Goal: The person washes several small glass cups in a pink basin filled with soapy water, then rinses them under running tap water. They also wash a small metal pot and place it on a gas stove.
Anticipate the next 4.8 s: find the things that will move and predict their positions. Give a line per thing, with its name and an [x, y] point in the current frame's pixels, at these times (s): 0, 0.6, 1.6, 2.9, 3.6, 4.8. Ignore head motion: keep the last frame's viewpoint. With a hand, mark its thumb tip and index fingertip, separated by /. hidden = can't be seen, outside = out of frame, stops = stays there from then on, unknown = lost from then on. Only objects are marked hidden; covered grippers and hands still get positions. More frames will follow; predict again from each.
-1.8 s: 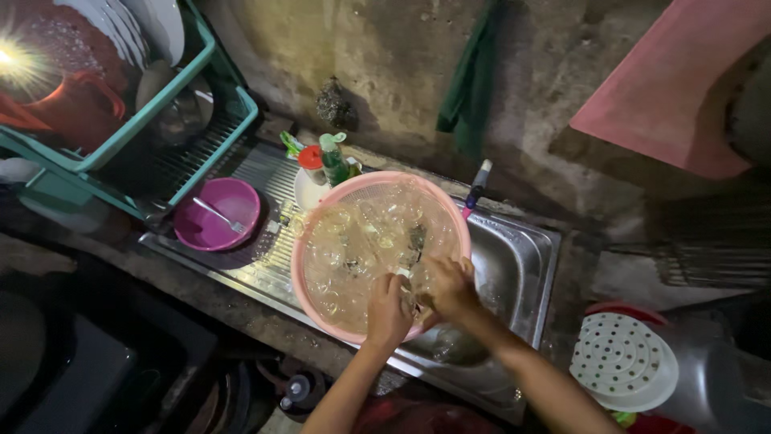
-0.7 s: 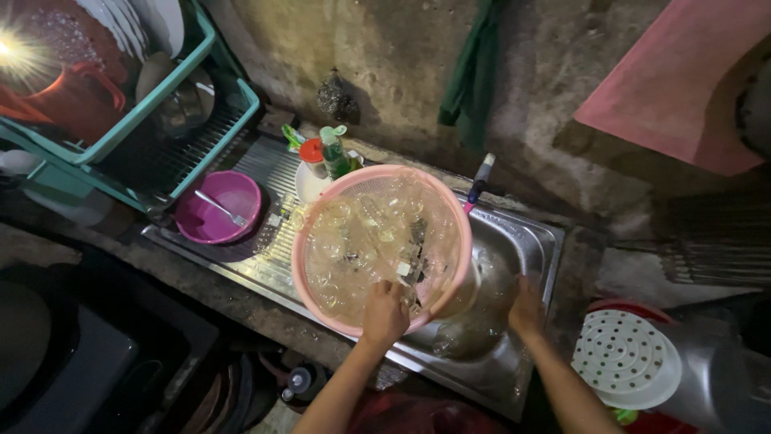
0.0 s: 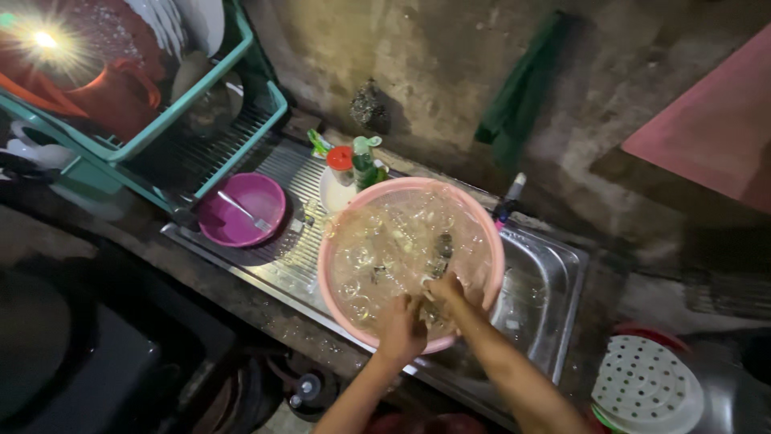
left hand: [419, 323]/[422, 299] [401, 308]/[395, 273] [437, 308]/[415, 286] [439, 334]/[445, 300] [415, 288]/[416, 284] [452, 342]/[445, 294]
right hand: [424, 281]/[433, 280] [436, 281]/[427, 275] [509, 327]/[543, 299] [463, 259]/[457, 230] [453, 319]/[446, 264] [448, 290]/[447, 265]

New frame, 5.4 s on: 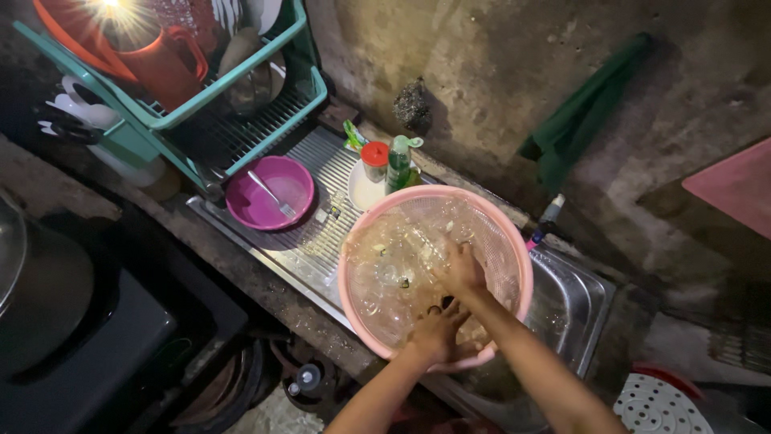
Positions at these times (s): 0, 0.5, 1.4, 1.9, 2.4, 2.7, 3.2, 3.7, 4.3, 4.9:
left hand: [478, 351]/[467, 307] [477, 349]/[469, 304] [484, 351]/[469, 309] [478, 356]/[470, 310] [455, 316]/[462, 312] [453, 297]/[438, 273] [447, 247]/[445, 240] [451, 248]/[446, 236] [444, 251]/[436, 233] [441, 266]/[441, 239]
right hand: [433, 270]/[445, 235] [498, 250]/[508, 217] [442, 279]/[445, 253] [447, 267]/[456, 242] [453, 279]/[457, 255] [458, 282]/[463, 256] [468, 285]/[467, 254] [460, 289]/[468, 263] [472, 272]/[476, 248] [472, 279]/[468, 256]

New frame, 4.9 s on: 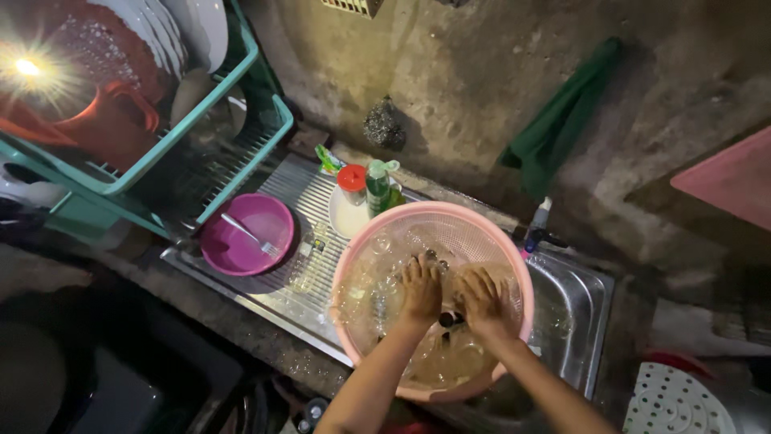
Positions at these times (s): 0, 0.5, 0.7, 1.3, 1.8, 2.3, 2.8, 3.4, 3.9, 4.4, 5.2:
clear plastic bottle: hidden hidden hidden hidden hidden hidden [406, 290] [433, 246] [434, 235] hidden hidden
left hand: [434, 291]/[431, 263] [446, 326]/[441, 280] [442, 328]/[440, 288] [436, 304]/[434, 293] [396, 323]/[386, 287] [389, 324]/[376, 288] [400, 315]/[389, 282] [392, 350]/[361, 305] [392, 307]/[363, 290] [396, 332]/[365, 307] [398, 310]/[371, 300]
right hand: [467, 303]/[461, 280] [419, 256]/[413, 239] [414, 255]/[413, 237] [451, 288]/[450, 271] [408, 299]/[390, 272] [429, 345]/[434, 337] [398, 323]/[404, 269] [424, 257]/[449, 219] [416, 312]/[403, 268] [417, 308]/[438, 256] [422, 306]/[432, 266]

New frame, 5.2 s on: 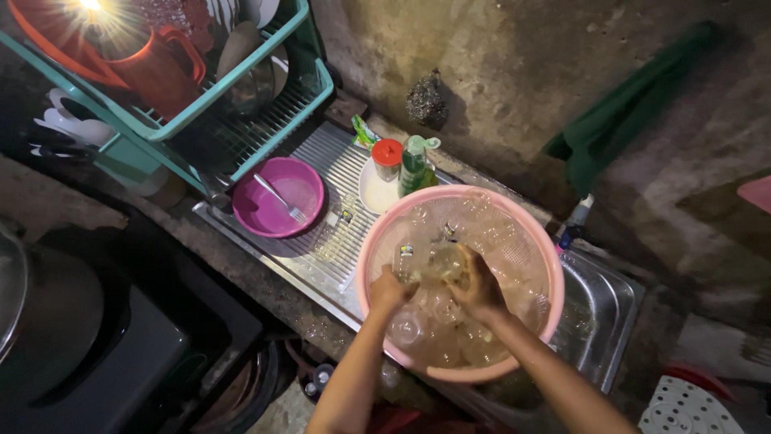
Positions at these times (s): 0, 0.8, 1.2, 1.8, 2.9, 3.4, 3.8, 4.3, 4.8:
clear plastic bottle: [445, 266] [434, 245] [434, 245] hidden hidden hidden hidden hidden hidden
clear plastic bottle: hidden hidden hidden hidden hidden [410, 287] [402, 279] [374, 273] hidden
left hand: [418, 284]/[390, 272] [415, 278]/[416, 276] [423, 298]/[424, 294] [433, 295]/[437, 290] [424, 280]/[434, 280] [415, 262]/[422, 286] [390, 246]/[403, 265] [380, 274]/[367, 258] [338, 249]/[327, 229]
right hand: [446, 282]/[460, 242] [439, 273]/[440, 268] [435, 279]/[429, 267] [399, 295]/[397, 266] [407, 313]/[406, 281] [419, 308]/[419, 304] [439, 287]/[434, 274] [449, 261]/[448, 241] [468, 278]/[473, 255]

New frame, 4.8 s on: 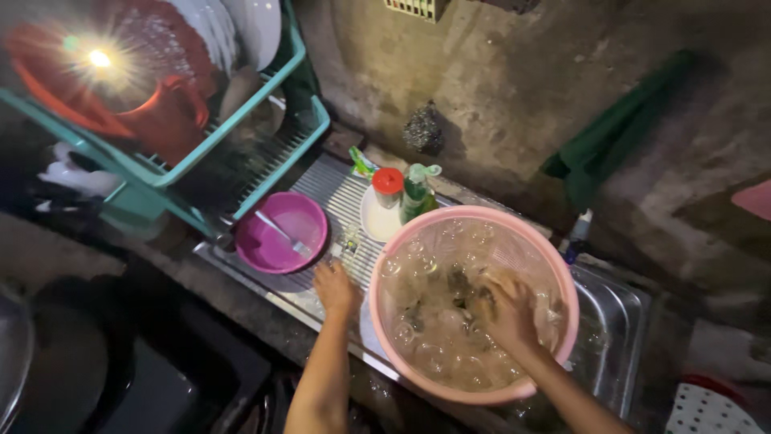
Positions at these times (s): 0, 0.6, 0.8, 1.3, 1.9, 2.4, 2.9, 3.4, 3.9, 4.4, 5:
pink plastic colander basin: [473, 304] [469, 305] [466, 301] [410, 304] [379, 336] [348, 298] stops
clear plastic bottle with label: [343, 253] [342, 256] [329, 250] [303, 265] [311, 249] [336, 262] [489, 286] [523, 300] [535, 289] [541, 285] [541, 282]
left hand: [348, 284]/[336, 265] [357, 278]/[328, 269] [340, 274]/[326, 259] [336, 303]/[303, 272] [342, 287]/[302, 254] [353, 302]/[321, 268] [479, 325]/[470, 284] [528, 322]/[505, 304] [539, 312]/[505, 285] [536, 313]/[513, 281] [546, 297]/[525, 269]
right hand: [483, 305]/[486, 281] [546, 321]/[547, 317] [540, 321]/[540, 323] [489, 314]/[485, 312] [453, 305]/[452, 294] [421, 282]/[418, 269] [463, 302]/[463, 285] [583, 253]/[598, 234] [574, 243]/[576, 238] [543, 258]/[544, 250] [536, 263]/[534, 247]

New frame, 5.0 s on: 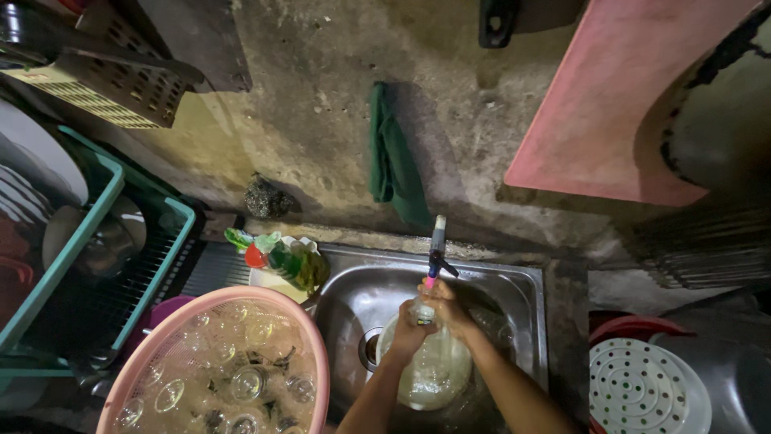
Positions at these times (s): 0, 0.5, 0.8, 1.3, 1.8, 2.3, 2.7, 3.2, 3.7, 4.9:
clear plastic bottle with label: [423, 317] [429, 317] [433, 302] [418, 292] [419, 321] [314, 338] [260, 364] hidden hidden hidden
clear plastic bottle: hidden hidden hidden hidden hidden hidden [291, 387] [302, 377] [395, 357] [420, 315]
left hand: [439, 327]/[419, 301] [414, 289]/[427, 298] [414, 271]/[432, 275] [404, 278]/[421, 287] [401, 307]/[418, 313] [316, 370]/[319, 356] [300, 403]/[300, 386] [302, 392]/[296, 381] [384, 382]/[379, 365] [425, 338]/[405, 312]
right hand: [423, 296]/[423, 278] [434, 288]/[428, 283] [444, 286]/[439, 283] [443, 297]/[447, 288] [416, 324]/[432, 293] [319, 349]/[335, 299] [259, 377]/[270, 341] [298, 368]/[296, 335] [406, 330]/[432, 321] [421, 312]/[432, 296]

